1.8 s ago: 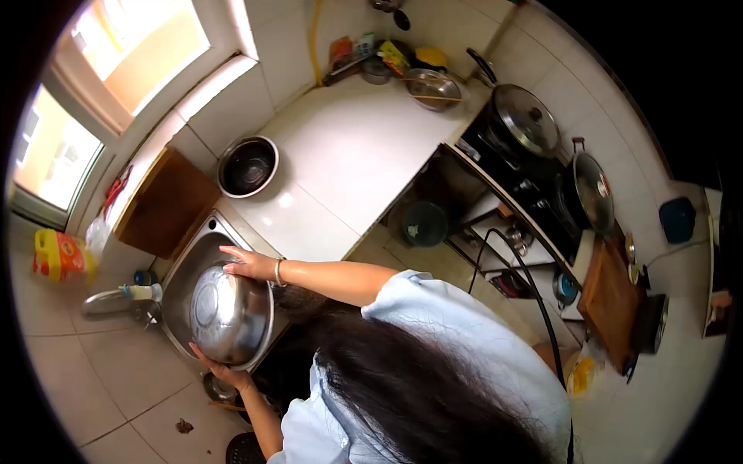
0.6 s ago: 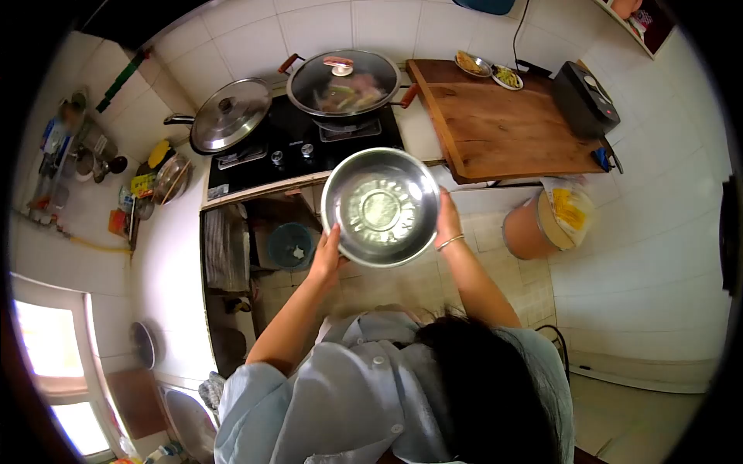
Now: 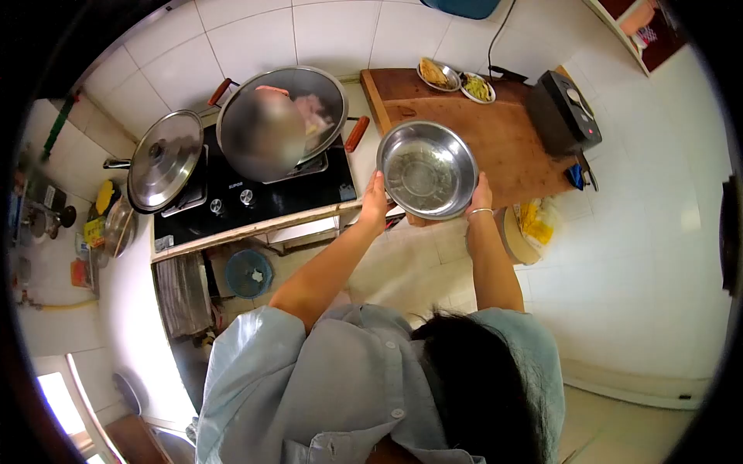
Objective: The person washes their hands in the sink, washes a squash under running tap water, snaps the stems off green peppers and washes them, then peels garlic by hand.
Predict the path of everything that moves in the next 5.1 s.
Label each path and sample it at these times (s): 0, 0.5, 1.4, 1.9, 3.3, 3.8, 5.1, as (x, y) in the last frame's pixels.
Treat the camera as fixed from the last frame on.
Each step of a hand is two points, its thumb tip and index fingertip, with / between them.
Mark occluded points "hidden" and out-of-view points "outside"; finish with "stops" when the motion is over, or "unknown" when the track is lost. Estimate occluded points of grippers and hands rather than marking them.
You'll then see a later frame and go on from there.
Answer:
large stainless steel bowl: (426, 171) (417, 113) (408, 101) (416, 95) hidden hidden hidden
red striped dishcloth: hidden hidden hidden hidden (202, 460) (202, 460) outside
left hand: (379, 172)/(383, 170) (385, 118)/(383, 118) (379, 110)/(367, 117) (355, 189)/(330, 194) outside outside outside
right hand: (483, 170)/(469, 169) (461, 112)/(448, 116) (447, 93)/(436, 97) (452, 75)/(435, 69) (159, 460)/(157, 455) outside outside

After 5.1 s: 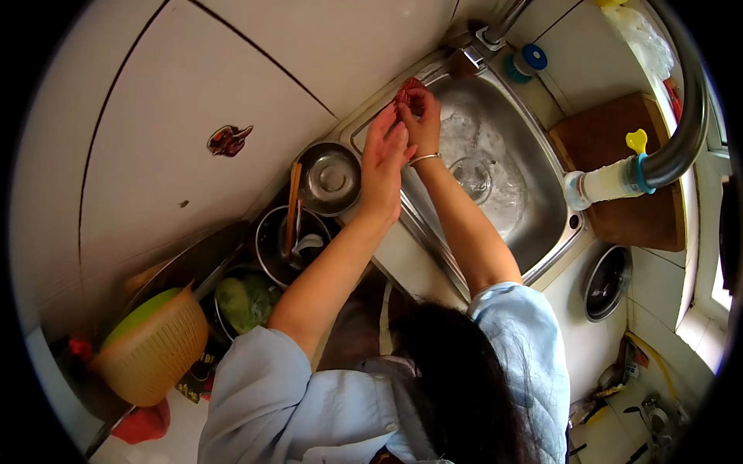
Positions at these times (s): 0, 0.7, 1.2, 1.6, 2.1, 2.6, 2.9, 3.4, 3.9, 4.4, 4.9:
red striped dishcloth: (410, 93) (477, 85) (546, 202) (439, 201) (500, 162) (442, 134) (507, 180) (458, 252) (429, 201) (498, 169) (476, 147)
left hand: (402, 129)/(394, 107) (460, 129)/(461, 105) (485, 171)/(495, 147) (448, 157)/(451, 136) (430, 155)/(436, 141) (429, 157)/(436, 148) (429, 156)/(436, 147) (427, 147)/(430, 135) (428, 168)/(434, 156) (436, 182)/(436, 174) (439, 181)/(435, 173)
right hand: (405, 103)/(411, 97) (472, 106)/(472, 84) (539, 220)/(537, 211) (436, 219)/(427, 205) (494, 185)/(490, 169) (439, 152)/(433, 136) (508, 186)/(505, 181) (458, 258)/(457, 249) (422, 202)/(421, 195) (488, 184)/(499, 166) (473, 163)/(474, 150)

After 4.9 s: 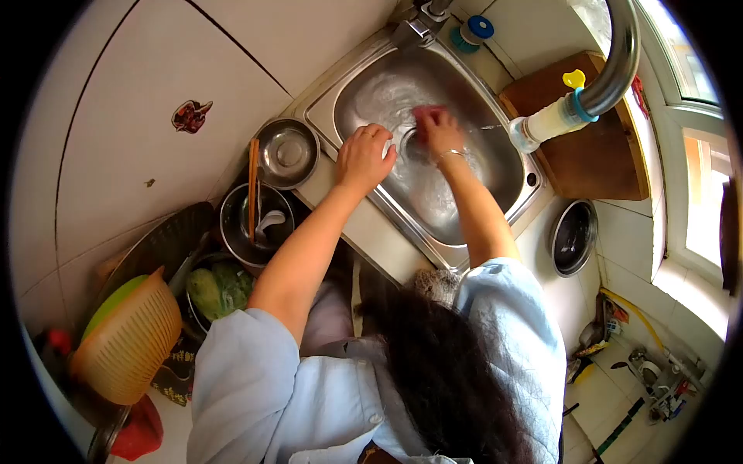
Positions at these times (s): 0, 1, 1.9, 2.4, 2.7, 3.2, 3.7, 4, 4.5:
red striped dishcloth: (428, 116) hidden (455, 140) (470, 131) (465, 111) (484, 28) (473, 26) stops
left hand: (392, 146)/(388, 139) (462, 135)/(459, 127) (462, 151)/(460, 138) (466, 138)/(461, 115) (443, 120)/(440, 124) (478, 26)/(480, 23) (481, 35)/(466, 21) (445, 32)/(455, 41) (444, 52)/(465, 58)
right hand: (426, 131)/(426, 118) (457, 144)/(458, 139) (465, 149)/(466, 125) (475, 129)/(475, 121) (474, 110)/(475, 102) (501, 44)/(514, 24) (497, 48)/(506, 27) (503, 57)/(504, 32) (476, 77)/(480, 60)

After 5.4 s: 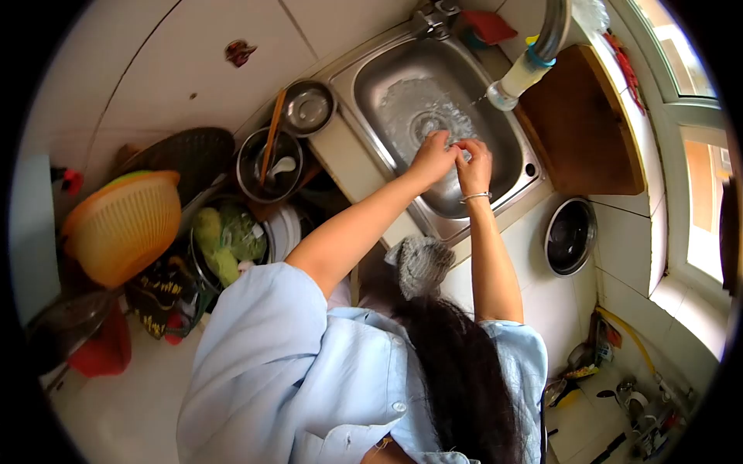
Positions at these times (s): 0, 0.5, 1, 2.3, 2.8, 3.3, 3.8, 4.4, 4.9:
left hand: (454, 147)/(447, 131) (467, 175)/(470, 166) (499, 362)/(505, 358) (449, 408)/(448, 398) (461, 409)/(466, 402) (415, 315)/(424, 307) (417, 217)/(426, 201) (392, 184)/(399, 173) (240, 258)/(236, 245)
right hand: (457, 149)/(459, 145) (469, 172)/(465, 171) (498, 370)/(499, 366) (450, 403)/(452, 396) (469, 399)/(470, 392) (435, 304)/(436, 290) (446, 212)/(443, 192) (401, 177)/(399, 160) (248, 249)/(241, 238)

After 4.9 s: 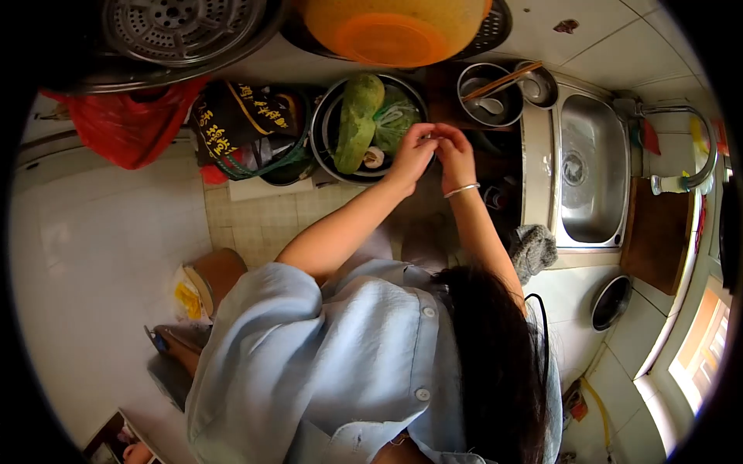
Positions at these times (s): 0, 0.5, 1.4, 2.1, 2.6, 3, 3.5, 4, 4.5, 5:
long green squash: (358, 122) (359, 110) (352, 115) (392, 144) (554, 202) (592, 206) (610, 172) (609, 164) (600, 176) (601, 178)
left hand: (436, 140)/(436, 127) (364, 143)/(336, 112) (352, 137)/(338, 113) (375, 151)/(378, 127) (553, 209)/(550, 176) (592, 195)/(592, 208) (605, 163)/(605, 176) (601, 163)/(598, 172) (595, 190)/(595, 164) (610, 117)/(604, 114)
right hand: (440, 139)/(438, 126) (383, 131)/(390, 123) (363, 119)/(370, 116) (414, 138)/(433, 123) (585, 214)/(584, 196) (615, 216)/(613, 203) (631, 109)/(641, 112) (626, 105)/(628, 104) (627, 107)/(632, 108) (617, 116)/(624, 116)

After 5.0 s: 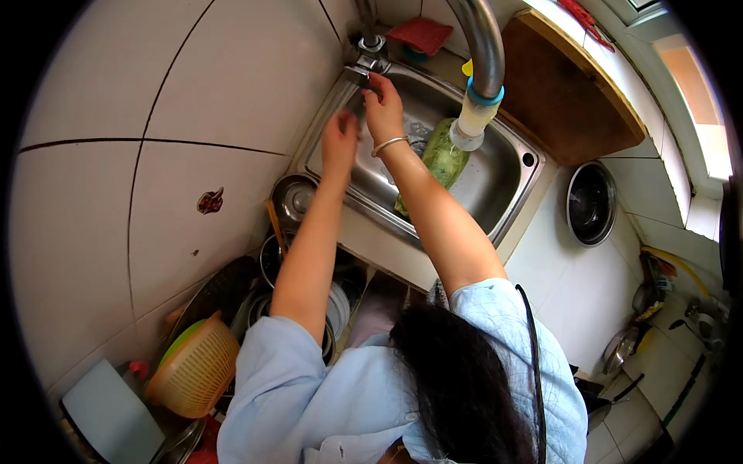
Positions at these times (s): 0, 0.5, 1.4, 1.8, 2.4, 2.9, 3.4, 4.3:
long green squash: (439, 162) (439, 162) (439, 162) (439, 162) (439, 183) (437, 193) (447, 197) (449, 188)
left hand: (358, 117)/(356, 117) (361, 69)/(354, 80) (331, 69)/(347, 77) (360, 109)/(380, 115) (449, 181)/(433, 161) (447, 215)/(430, 171) (430, 212)/(455, 203) (446, 193)/(455, 196)
right hand: (367, 92)/(372, 75) (357, 85)/(356, 73) (338, 83)/(335, 75) (381, 131)/(387, 109) (453, 158)/(459, 140) (440, 141)/(448, 119) (478, 133)/(460, 128) (468, 137)/(464, 131)

